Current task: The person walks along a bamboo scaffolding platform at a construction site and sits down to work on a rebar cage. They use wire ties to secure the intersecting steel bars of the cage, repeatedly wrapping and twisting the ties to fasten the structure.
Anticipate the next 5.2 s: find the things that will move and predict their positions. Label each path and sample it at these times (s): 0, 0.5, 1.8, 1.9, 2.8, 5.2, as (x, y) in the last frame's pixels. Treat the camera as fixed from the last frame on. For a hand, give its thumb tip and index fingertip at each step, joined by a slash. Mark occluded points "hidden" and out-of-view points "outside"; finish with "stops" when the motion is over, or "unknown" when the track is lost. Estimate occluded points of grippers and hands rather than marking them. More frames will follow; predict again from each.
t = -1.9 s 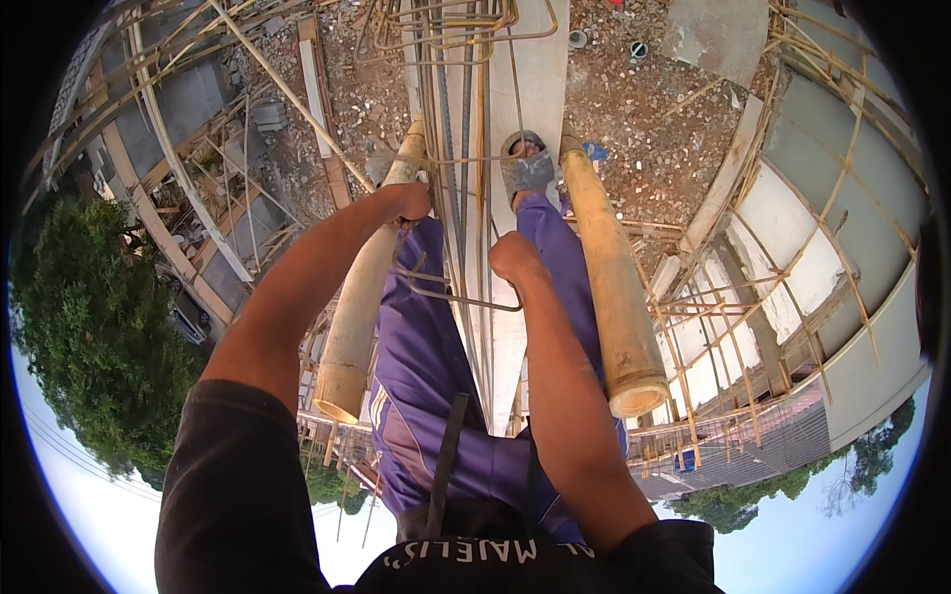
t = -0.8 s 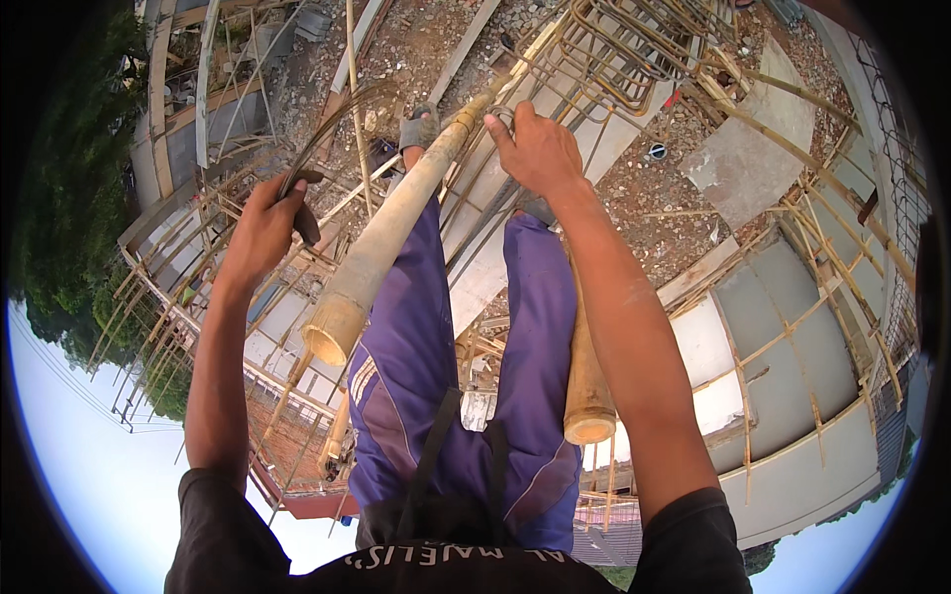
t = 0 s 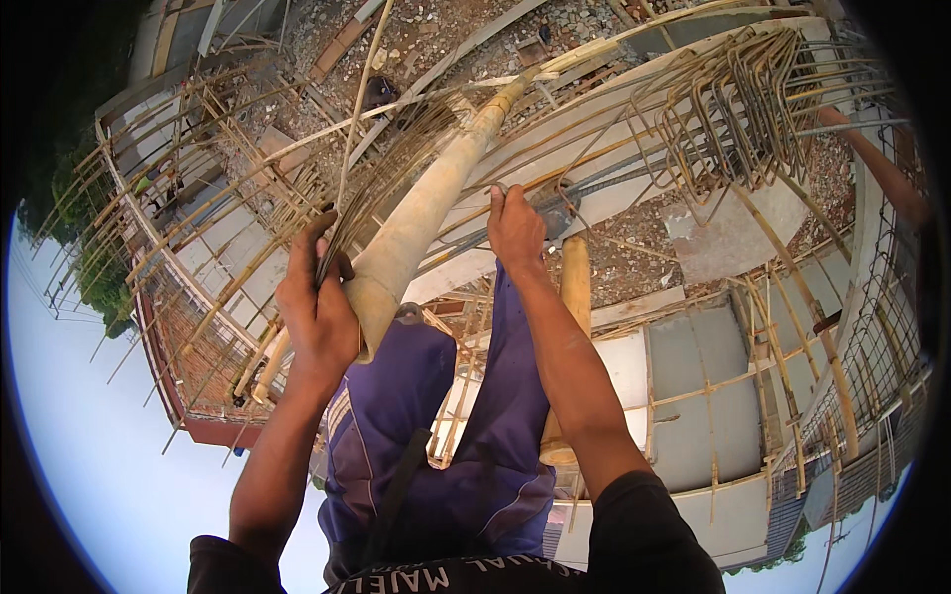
rectangular steel rebar stirrup: (532, 208) hidden (510, 179) (513, 181) (510, 196) (362, 293)
coil of tie wire: (389, 178) (375, 210) (370, 217) (321, 219) (369, 466) (378, 416)
left hand: (323, 247)/(332, 218) (377, 256)/(380, 211) (380, 237)/(383, 199) (315, 220)/(317, 203) (372, 467)/(375, 466) (364, 440)/(372, 439)
right hand: (495, 182)/(509, 197) (495, 188)/(509, 200) (506, 163)/(519, 181) (512, 160)/(524, 178) (516, 149)/(528, 179) (345, 257)/(359, 269)

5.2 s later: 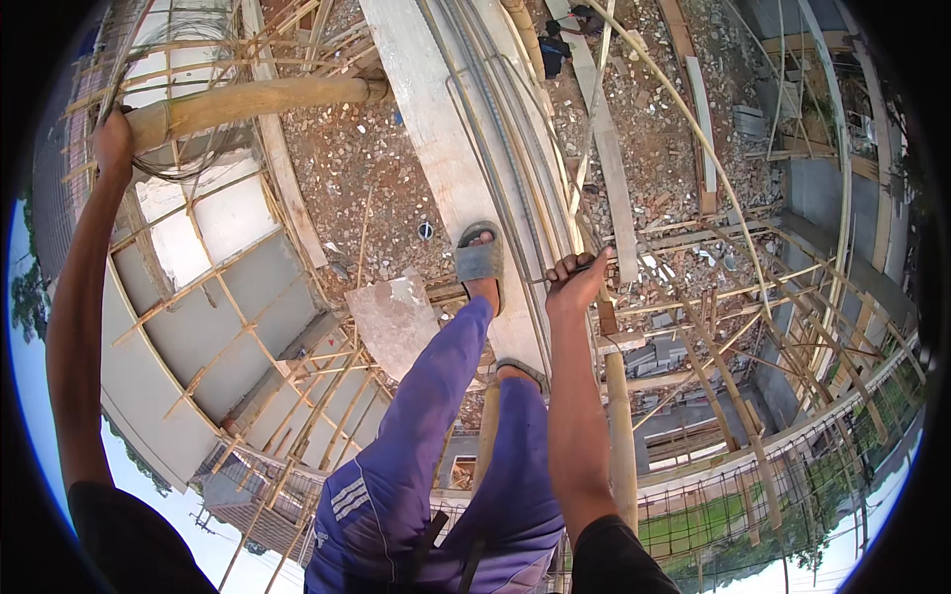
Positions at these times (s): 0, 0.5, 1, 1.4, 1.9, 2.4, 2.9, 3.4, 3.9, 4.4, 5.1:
rectangular steel rebar stirrup: (513, 166) (452, 22) outside outside outside outside hidden outside outside hidden hidden
coil of tie wire: (175, 101) (174, 99) (173, 85) (153, 92) (153, 79) (174, 72) (181, 84) (176, 87) hidden hidden hidden
left hand: (118, 104)/(123, 111) (115, 118)/(126, 118) (122, 109)/(136, 115) (138, 119)/(141, 116) (140, 109)/(141, 107) (142, 114)/(144, 109) (147, 120)/(148, 116) (142, 119)/(144, 116) (159, 132)/(159, 145) (139, 146)/(143, 165) (91, 215)/(100, 216)
right hand: (615, 246)/(587, 259) (568, 66)/(525, 74) outside outside outside outside outside outside outside unknown

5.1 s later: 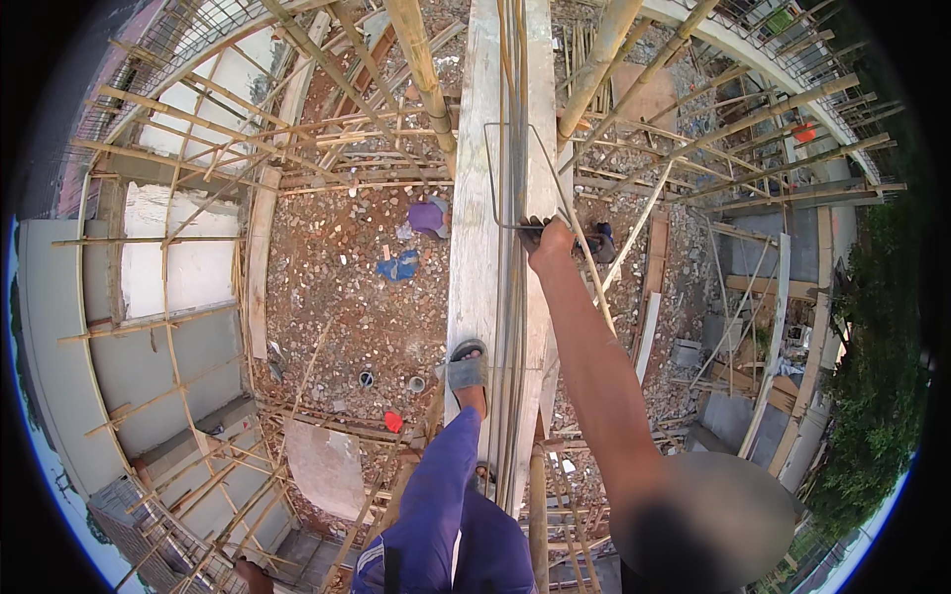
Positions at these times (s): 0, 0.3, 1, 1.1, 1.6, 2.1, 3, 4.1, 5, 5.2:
rectangular steel rebar stirrup: (523, 175) (525, 148) (541, 98) (540, 95) (529, 178) (500, 174) (510, 34) (518, 25) (539, 6) (536, 3)
coil of tie wire: hidden (204, 281) outside outside outside outside outside outside outside outside
left hand: (234, 553)/(244, 555) (204, 287)/(221, 283) outside outside outside outside outside outside outside outside
right hand: (555, 218)/(542, 217) (582, 158)/(570, 160) (599, 43)/(590, 42) (595, 37)/(586, 36) (601, 172)/(590, 180) (575, 189)/(562, 188) outside outside outside outside

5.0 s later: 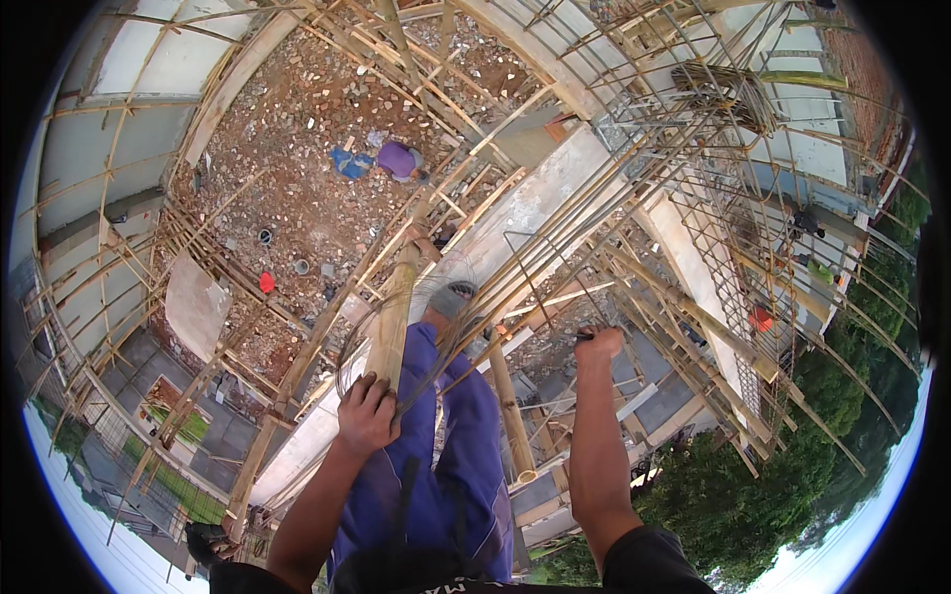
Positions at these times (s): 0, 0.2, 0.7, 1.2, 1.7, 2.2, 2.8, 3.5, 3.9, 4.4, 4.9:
rectangular steel rebar stirrup: (553, 282) (553, 279) (555, 272) (577, 252) (579, 250) (586, 252) (589, 225) (584, 189) stops
coil of tie wire: (389, 349) (391, 341) (396, 348) (391, 349) (395, 348) (392, 350) (370, 358) (286, 355) (248, 311) (489, 32) (796, 26)
left hand: (393, 406)/(390, 393) (396, 404)/(391, 394) (389, 404)/(387, 389) (386, 403)/(383, 391) (389, 410)/(386, 395) (387, 411)/(385, 394) (381, 403)/(380, 389) (288, 373)/(298, 373) (210, 280)/(219, 302) outside (811, 27)/(796, 32)
right hand: (615, 324)/(608, 328) (611, 327)/(604, 329) (622, 303)/(620, 304) (649, 288)/(647, 282) (645, 287)/(630, 279) (653, 286)/(641, 278) (669, 257)/(646, 246) (568, 364)/(569, 368) (656, 291)/(654, 296) (760, 175)/(768, 185) (759, 172)/(754, 181)

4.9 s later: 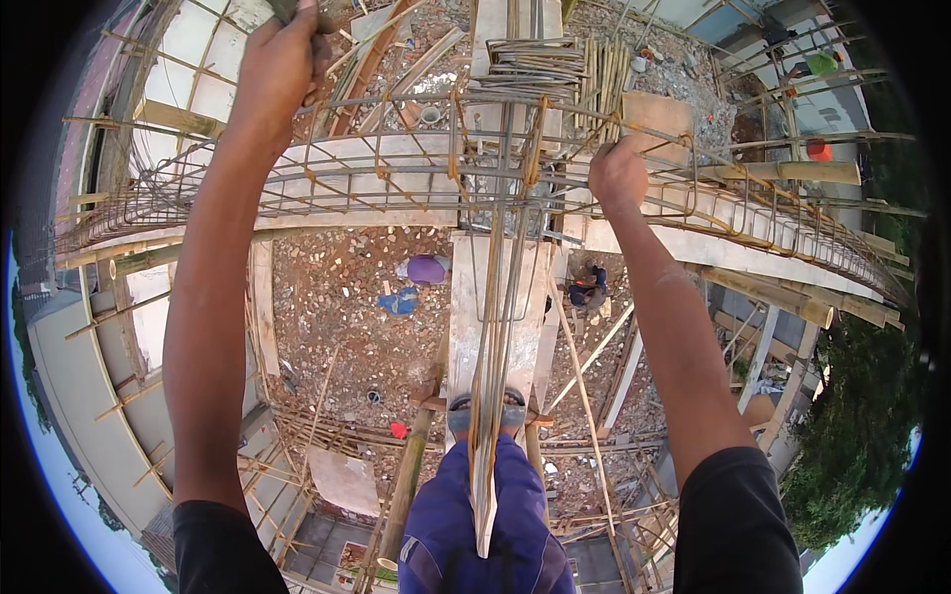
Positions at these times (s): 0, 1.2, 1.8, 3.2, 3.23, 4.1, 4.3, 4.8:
coil of tie wire: (309, 37) (367, 66) (359, 54) (361, 54) (364, 50) (387, 80) (385, 79) outside
left hand: (311, 1)/(330, 30) (406, 103)/(398, 100) (405, 112)/(399, 108) (373, 121)/(368, 124) (372, 120)/(367, 124) (362, 91)/(350, 95) (367, 85)/(352, 88) outside
right hand: (609, 143)/(618, 154) (607, 152)/(624, 163) (601, 159)/(619, 167) (586, 168)/(595, 182) (586, 166)/(594, 180) (579, 153)/(583, 161) (576, 155)/(581, 157) (574, 131)/(571, 134)

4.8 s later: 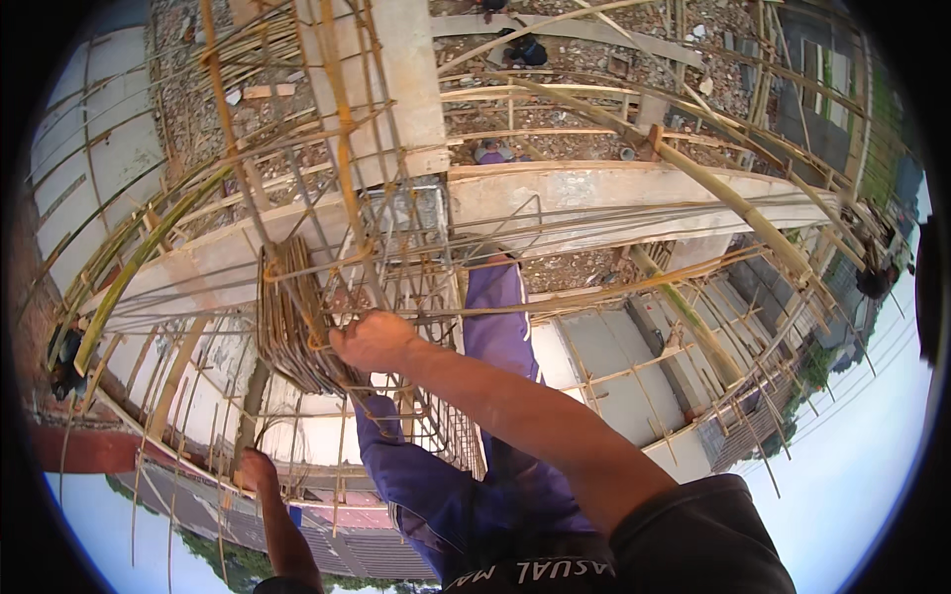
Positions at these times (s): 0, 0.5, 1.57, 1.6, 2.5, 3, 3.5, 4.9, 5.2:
coil of tie wire: (275, 445) hidden hidden (136, 36) (264, 69) (267, 58) (283, 49) (323, 103) (330, 117)
left hand: (257, 454)/(256, 458) (202, 454)/(192, 454) (132, 203)/(124, 199) (212, 179)/(197, 173) (303, 191)/(290, 174) (296, 185)/(288, 162) (199, 68)/(145, 95) (221, 138)/(224, 138) (219, 136)/(234, 150)
right hand: (349, 347)/(350, 336) (334, 346)/(336, 333) (350, 335)/(353, 325) (351, 334)/(353, 323) (358, 324)/(363, 316) (345, 335)/(361, 315) (408, 107)/(487, 94) (452, 66)/(440, 69) (472, 92)/(448, 109)

